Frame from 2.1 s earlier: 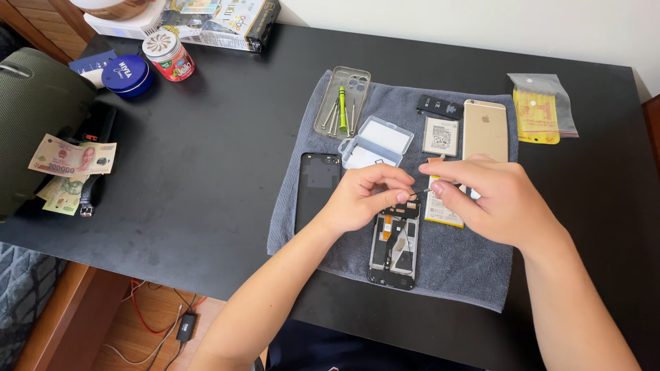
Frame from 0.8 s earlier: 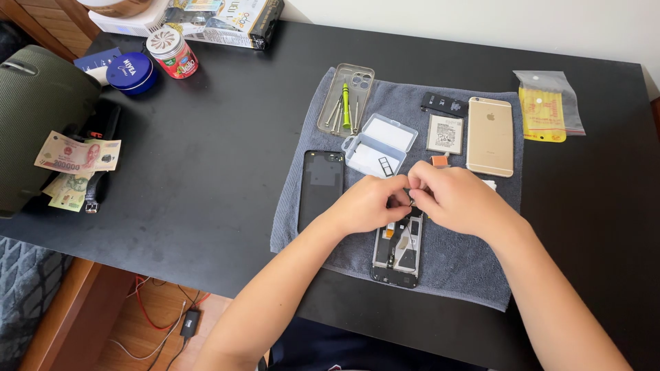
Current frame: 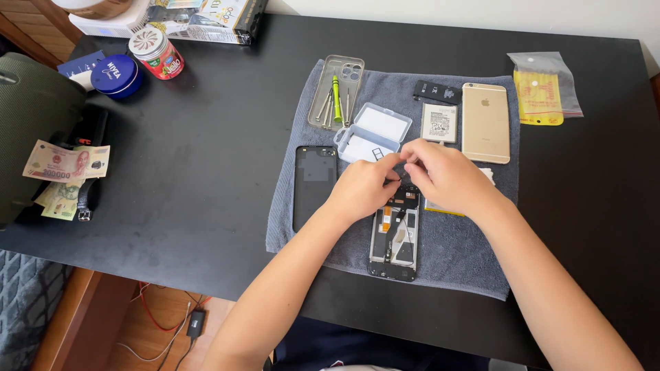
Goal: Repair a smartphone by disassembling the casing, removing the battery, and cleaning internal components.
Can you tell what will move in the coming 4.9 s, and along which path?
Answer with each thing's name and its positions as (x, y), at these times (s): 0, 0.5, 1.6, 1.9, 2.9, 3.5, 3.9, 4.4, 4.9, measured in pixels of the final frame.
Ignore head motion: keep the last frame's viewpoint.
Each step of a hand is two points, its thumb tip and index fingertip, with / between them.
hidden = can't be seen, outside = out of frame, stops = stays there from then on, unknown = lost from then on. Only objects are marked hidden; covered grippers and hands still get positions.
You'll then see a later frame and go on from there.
left hand: (395, 185)/(403, 158) (394, 184)/(399, 167) (384, 182)/(396, 168) (371, 176)/(374, 173) (375, 201)/(379, 184) (377, 200)/(379, 187) (377, 199)/(378, 188) (374, 193)/(377, 190) (376, 194)/(374, 194)
right hand: (412, 167)/(406, 161) (406, 168)/(402, 165) (400, 170)/(401, 172) (403, 171)/(394, 167) (398, 167)/(400, 173) (394, 169)/(400, 171) (397, 167)/(402, 174) (396, 167)/(393, 171) (399, 166)/(392, 168)

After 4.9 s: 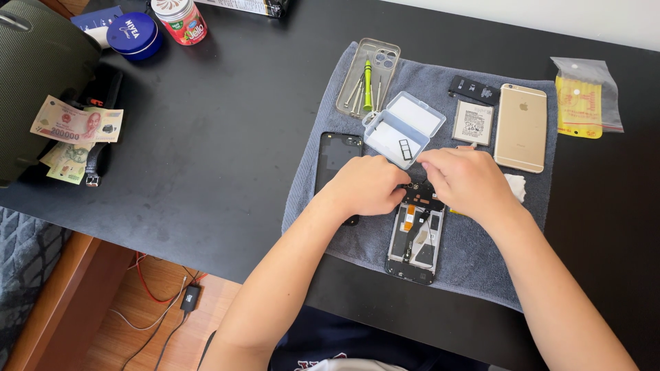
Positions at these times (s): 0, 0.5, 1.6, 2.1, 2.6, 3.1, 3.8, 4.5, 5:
small silver screwdriver: (474, 145) (447, 165) outside outside outside outside outside (558, 183) (468, 171)
left hand: (401, 190)/(397, 191) (370, 144)/(372, 141) (372, 134)/(370, 150) (369, 136)/(371, 141) (365, 130)/(370, 142) (380, 135)/(384, 140) (387, 133)/(383, 137) (399, 167)/(402, 163) (434, 183)/(427, 177)
right hand: (428, 164)/(421, 166) (454, 152)/(445, 146) outside outside outside outside outside (583, 152)/(571, 152) (475, 162)/(466, 153)

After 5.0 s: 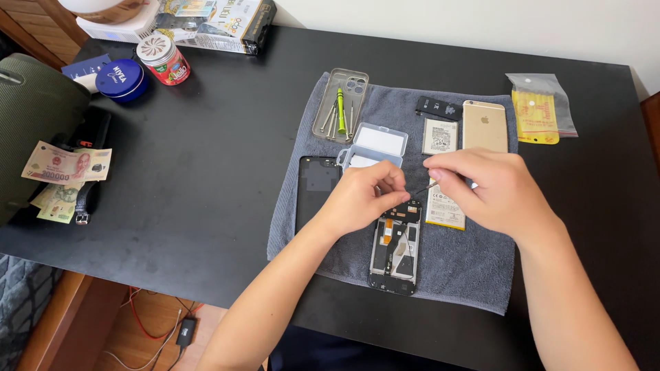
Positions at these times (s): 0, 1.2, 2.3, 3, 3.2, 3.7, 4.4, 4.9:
left hand: (406, 197)/(399, 192) (410, 199)/(404, 189) (409, 214)/(416, 202) (399, 220)/(407, 198) (399, 220)/(403, 203) (386, 209)/(400, 191) (378, 205)/(381, 201) (378, 206)/(379, 204)
right hand: (437, 175)/(429, 167) (446, 179)/(437, 173) (425, 194)/(422, 199) (409, 200)/(418, 208) (410, 202)/(416, 211) (409, 207)/(412, 215) (404, 209)/(405, 214) (405, 207)/(407, 212)

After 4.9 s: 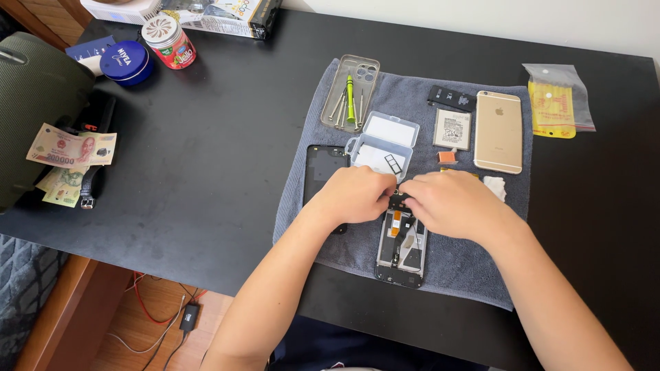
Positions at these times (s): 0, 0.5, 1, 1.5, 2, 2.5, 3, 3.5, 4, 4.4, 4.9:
small silver screwdriver: hidden hidden hidden (451, 173) (516, 212) (494, 225) (483, 236) hidden hidden hidden hidden
white cleaning wipe: (495, 187) (495, 187) (495, 187) (495, 187) (495, 187) (495, 187) (487, 189) (399, 222) (403, 191) (395, 190) (390, 192)
left hand: (384, 198)/(385, 196) (387, 201)/(383, 198) (388, 202)/(385, 199) (387, 196)/(384, 190) (394, 211)/(381, 194) (392, 209)/(376, 194) (380, 201)/(365, 196) (391, 206)/(384, 186) stops
right hand: (413, 200)/(414, 205) (415, 200)/(415, 208) (418, 198)/(417, 207) (462, 171)/(445, 165) (499, 221)/(498, 220) (494, 238)/(495, 235) (494, 202)/(494, 198) (415, 232)/(416, 227) (422, 198)/(421, 195) (412, 191)/(411, 194) (409, 199)/(406, 201)

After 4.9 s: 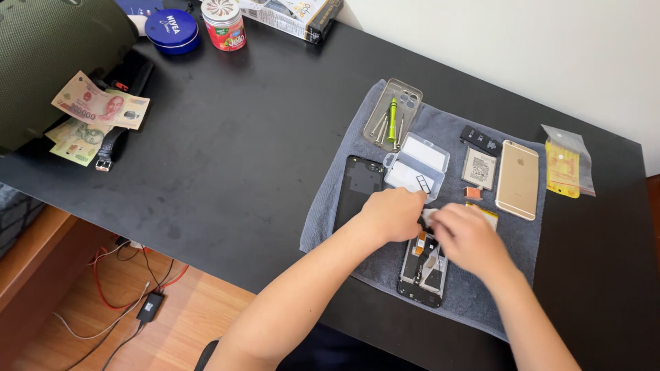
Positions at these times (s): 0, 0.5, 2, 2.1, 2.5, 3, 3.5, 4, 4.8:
white cleaning wipe: (429, 215) (446, 225) (427, 196) (437, 199) (461, 203) (444, 225) (442, 224) (442, 222) (449, 262)
right hand: (435, 226)/(431, 227) (453, 232)/(448, 232) (436, 210)/(428, 203) (441, 206)/(438, 199) (464, 207)/(461, 203) (450, 224)/(440, 223) (449, 227)/(442, 226) (447, 224)/(444, 222) (446, 265)/(455, 263)

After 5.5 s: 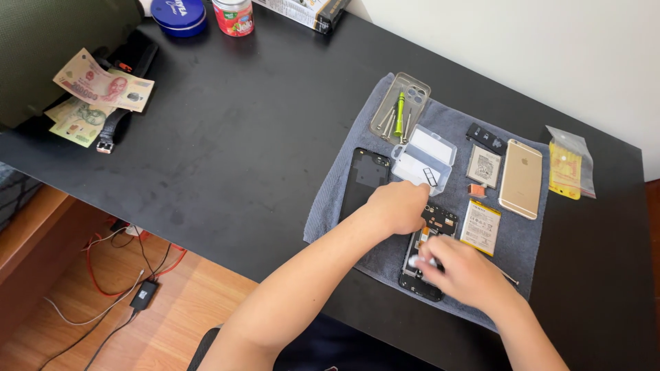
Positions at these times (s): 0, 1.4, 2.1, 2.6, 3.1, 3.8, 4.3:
white cleaning wipe: (419, 262) (433, 300) (504, 229) (512, 238) (520, 241) (532, 247) (532, 247)
white phone battery with yellow edges: (481, 227) (481, 227) (481, 227) (481, 227) (495, 227) (501, 238) (443, 256)
left hand: (422, 222)/(418, 201) (422, 224)/(416, 201) (422, 222)/(415, 205) (416, 224)/(422, 209) (424, 201)/(423, 196) (422, 198)/(421, 196) (419, 215)/(424, 199)
right hand: (418, 265)/(433, 266) (435, 299)/(451, 306) (511, 228)/(525, 230) (522, 231)/(531, 220) (480, 250)/(488, 214) (508, 238)/(507, 221) (448, 250)/(447, 237)

